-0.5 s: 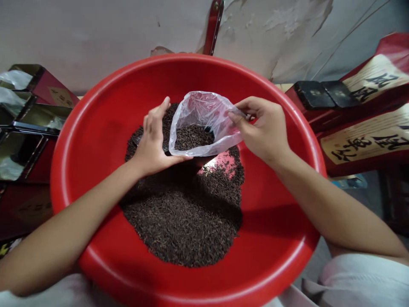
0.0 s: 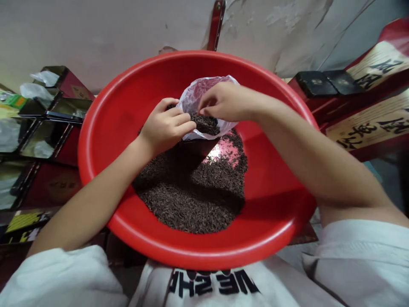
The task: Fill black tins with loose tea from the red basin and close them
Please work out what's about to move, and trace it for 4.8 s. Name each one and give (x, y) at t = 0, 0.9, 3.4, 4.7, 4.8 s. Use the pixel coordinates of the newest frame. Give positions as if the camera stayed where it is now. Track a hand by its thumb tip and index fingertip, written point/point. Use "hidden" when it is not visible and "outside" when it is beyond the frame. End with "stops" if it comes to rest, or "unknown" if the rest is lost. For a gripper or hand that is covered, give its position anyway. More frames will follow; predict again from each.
clear plastic liner bag: (206, 107) (207, 111) (205, 118) (197, 126) (198, 129)
left hand: (193, 124)/(190, 131) (174, 123)/(176, 110) (193, 138)/(187, 118) (195, 132)/(193, 134) (196, 133)/(194, 134)
right hand: (203, 115)/(198, 119) (257, 82)/(246, 76) (199, 127)/(201, 122) (200, 123)/(203, 120) (202, 122)/(203, 122)

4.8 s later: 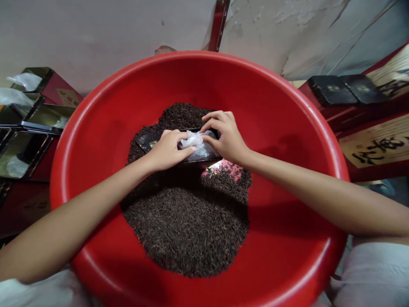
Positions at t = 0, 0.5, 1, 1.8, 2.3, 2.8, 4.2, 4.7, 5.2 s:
clear plastic liner bag: (196, 144) (200, 145) (193, 144) (195, 141) (195, 141) (187, 144) hidden hidden hidden
black tin lid with gold emblem: (148, 142) (148, 142) (148, 142) (157, 151) (158, 150) (141, 137) (196, 138) (198, 140) (198, 144)
left hand: (193, 149)/(191, 149) (203, 168)/(199, 136) (194, 163)/(193, 139) (158, 146)/(149, 141) (153, 147)/(140, 134) (127, 119)/(129, 126) (181, 141)/(174, 134) (180, 135)/(175, 129) unknown
right hand: (201, 136)/(201, 135) (200, 136)/(205, 139) (187, 169)/(188, 135) (216, 118)/(211, 114) (217, 118)/(213, 123) (190, 153)/(189, 139) (212, 129)/(206, 122) (207, 125)/(208, 125) (205, 121)/(204, 133)

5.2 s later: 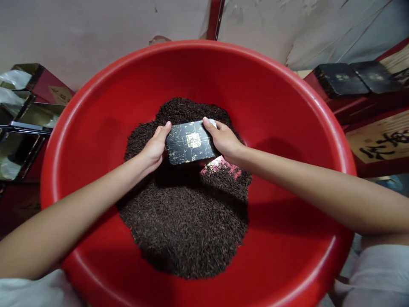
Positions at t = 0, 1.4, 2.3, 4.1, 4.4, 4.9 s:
black and red tea tin: (193, 156) (195, 157) hidden (364, 125) (371, 134) (371, 134)
black tin lid with gold emblem: (192, 142) (195, 144) hidden (405, 104) (401, 117) (401, 117)
right hand: (201, 117)/(201, 129) (197, 169)/(193, 138) outside (370, 146)/(358, 139) outside (271, 262)/(254, 241)

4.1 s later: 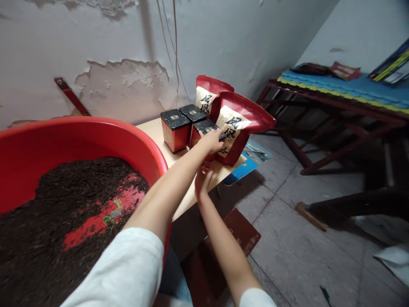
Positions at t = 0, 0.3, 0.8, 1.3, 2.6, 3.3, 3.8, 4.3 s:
black and red tea tin: hidden hidden hidden hidden hidden (57, 211) (49, 216) (27, 224)
black tin lid with gold emblem: hidden hidden hidden hidden hidden hidden (54, 228) (31, 230)
left hand: (218, 141)/(225, 125) (196, 144)/(201, 143) outside unknown
right hand: (193, 160)/(192, 156) (182, 182)/(182, 181) outside outside outside (63, 198)/(60, 190) (62, 201)/(61, 194) (17, 250)/(27, 236)

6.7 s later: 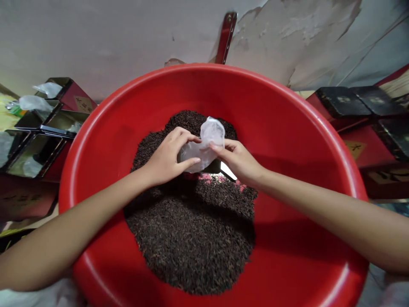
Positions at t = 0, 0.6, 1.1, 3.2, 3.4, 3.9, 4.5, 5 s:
black and red tea tin: (199, 158) (195, 153) hidden (189, 146) (185, 146) (170, 123) (163, 109) (169, 118)
clear plastic liner bag: (203, 145) (202, 135) (215, 131) (215, 145) (211, 148) (196, 115) (197, 94) (199, 112)
left hand: (198, 158)/(198, 146) (167, 133)/(176, 126) (194, 154)/(196, 155) (183, 161)/(182, 125) (179, 160)/(182, 119) (170, 143)/(160, 101) (165, 130)/(154, 82) (167, 139)/(158, 97)
right hand: (207, 147)/(204, 155) (226, 129)/(241, 137) (241, 113)/(245, 123) unknown

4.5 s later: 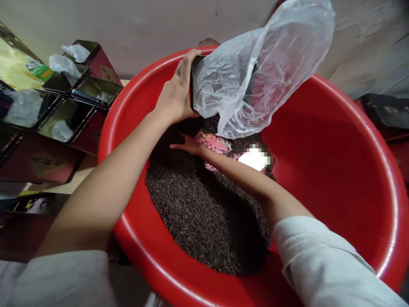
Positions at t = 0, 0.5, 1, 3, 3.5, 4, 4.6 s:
black and red tea tin: (208, 87) (207, 100) (210, 121) (210, 122) (208, 119) (205, 117) (203, 116)
clear plastic liner bag: (259, 72) (247, 96) (235, 122) (236, 123) (231, 116) (226, 113) (227, 109)
left hand: (205, 111)/(210, 52) (202, 122)/(204, 73) (198, 140)/(207, 101) (204, 138)/(206, 103) (201, 136)/(198, 100) stops
right hand: (170, 147)/(174, 134) (191, 196)/(187, 183) (220, 232)/(215, 218) unknown

